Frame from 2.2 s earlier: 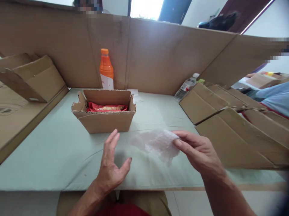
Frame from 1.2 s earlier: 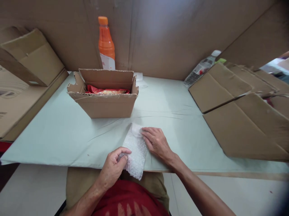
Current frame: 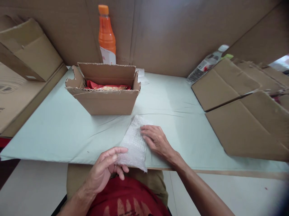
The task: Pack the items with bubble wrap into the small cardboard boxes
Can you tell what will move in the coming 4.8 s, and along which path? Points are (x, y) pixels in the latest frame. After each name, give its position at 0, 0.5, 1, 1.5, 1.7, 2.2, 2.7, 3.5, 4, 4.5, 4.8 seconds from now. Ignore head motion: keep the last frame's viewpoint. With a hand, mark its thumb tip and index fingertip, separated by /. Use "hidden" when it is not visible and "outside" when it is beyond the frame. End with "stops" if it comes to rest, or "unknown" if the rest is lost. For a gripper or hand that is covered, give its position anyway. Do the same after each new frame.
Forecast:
bubble wrap sheet: (134, 145) (132, 149) (203, 109) (140, 142) (141, 145) (144, 143) (145, 136) (143, 139) (145, 137) (142, 143) (140, 142)
left hand: (119, 154)/(127, 151) (125, 167)/(126, 161) (126, 149)/(129, 136) (118, 156)/(129, 146) (120, 161)/(133, 156) (130, 160)/(138, 161) (134, 146)/(135, 135) (133, 150)/(139, 146) (134, 144)/(139, 136) (135, 149)/(140, 142) (134, 143)/(135, 134)
right hand: (144, 136)/(138, 134) (143, 126)/(143, 123) (200, 111)/(248, 88) (139, 166)/(133, 154) (145, 174)/(140, 157) (149, 145)/(145, 141) (148, 162)/(144, 154) (151, 153)/(147, 148) (146, 155)/(142, 148) (151, 153)/(147, 146) (146, 153)/(142, 146)

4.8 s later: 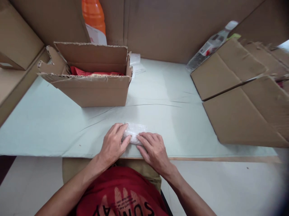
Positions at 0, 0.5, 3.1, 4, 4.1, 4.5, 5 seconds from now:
small cardboard box with red snack packs: (90, 77) (90, 77) (90, 77) (138, 114) (137, 114) (149, 100) (187, 79)
bubble wrap sheet: (135, 133) (130, 138) (155, 122) (155, 122) (155, 122) (155, 122) hidden
left hand: (128, 135)/(129, 126) (127, 143)/(121, 126) (67, 98)/(32, 68) (105, 119)/(102, 122) (106, 119)/(102, 122) (137, 97)/(130, 90) (190, 93)/(185, 77)
right hand: (141, 144)/(137, 138) (137, 144)/(133, 141) (127, 59)/(125, 61) unknown

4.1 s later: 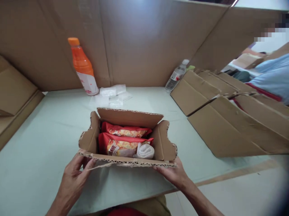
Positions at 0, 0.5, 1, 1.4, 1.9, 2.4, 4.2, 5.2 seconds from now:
small cardboard box with red snack packs: (128, 142) (148, 123) (180, 97) (185, 97) (185, 96) (177, 95) stops
small cardboard box with red and brown snack packs: (14, 87) hidden hidden hidden hidden hidden (18, 121) (78, 132)
left hand: (95, 159)/(92, 162) (125, 128)/(118, 120) (170, 114)/(163, 100) (172, 112)/(169, 99) (172, 114)/(168, 100) (164, 122)/(167, 112) outside (65, 154)/(63, 147)

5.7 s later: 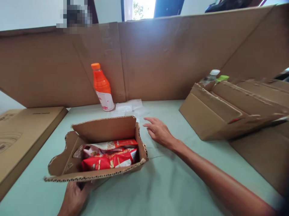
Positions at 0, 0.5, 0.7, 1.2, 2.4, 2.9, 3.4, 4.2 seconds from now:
small cardboard box with red and brown snack packs: (102, 153) (101, 155) (102, 151) (101, 151) (96, 144) (99, 142) (94, 150) (94, 150)
bubble wrap sheet: (124, 107) (128, 101) (141, 105) (156, 135) (156, 135) (154, 133) (154, 151) (156, 196)
left hand: (91, 177)/(89, 179) (90, 177)/(89, 183) (92, 175)/(89, 175) (92, 176)/(86, 172) (85, 169)/(81, 168) (80, 171)/(74, 160) outside (145, 215)/(139, 181)
right hand: (150, 129)/(142, 127) (138, 107)/(136, 100) (154, 109)/(152, 103) (173, 187)/(164, 173) (136, 170)/(132, 147) (174, 152)/(166, 149) unknown

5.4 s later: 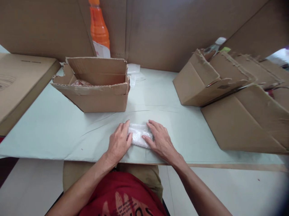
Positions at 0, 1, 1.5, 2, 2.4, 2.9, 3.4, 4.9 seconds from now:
small cardboard box with red and brown snack packs: (96, 86) (96, 86) (96, 86) (96, 86) (96, 86) (96, 86) (96, 86) (151, 118)
bubble wrap sheet: (140, 134) (133, 137) (137, 142) (146, 129) (161, 79) (119, 90) (121, 90) (155, 117)
left hand: (129, 133)/(130, 121) (128, 142)/(130, 134) (122, 150)/(131, 139) (104, 130)/(106, 114) (77, 96)/(79, 81) (79, 99)/(83, 89) (79, 100)/(83, 92) (119, 116)/(118, 108)
right hand: (144, 136)/(144, 126) (136, 143)/(141, 124) (136, 141)/(137, 134) (137, 127)/(138, 126) (133, 63)/(137, 57) (109, 79)/(110, 77) (111, 82)/(113, 83) (166, 146)/(178, 130)

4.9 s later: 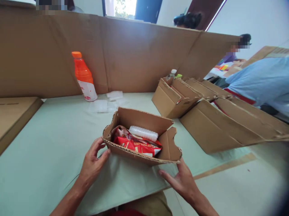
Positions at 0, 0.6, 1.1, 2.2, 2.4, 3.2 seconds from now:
small cardboard box with red and brown snack packs: (140, 141) (155, 137) (204, 132) (199, 130) stops
left hand: (110, 148)/(108, 138) (135, 144)/(127, 135) (164, 168)/(167, 154) (107, 184)/(107, 171) (103, 180)/(102, 169) (106, 182)/(105, 174)
right hand: (160, 167)/(166, 148) (168, 162)/(182, 137) (195, 151)/(233, 150) (168, 174)/(166, 163) (167, 174)/(164, 163) (169, 176)/(166, 165)

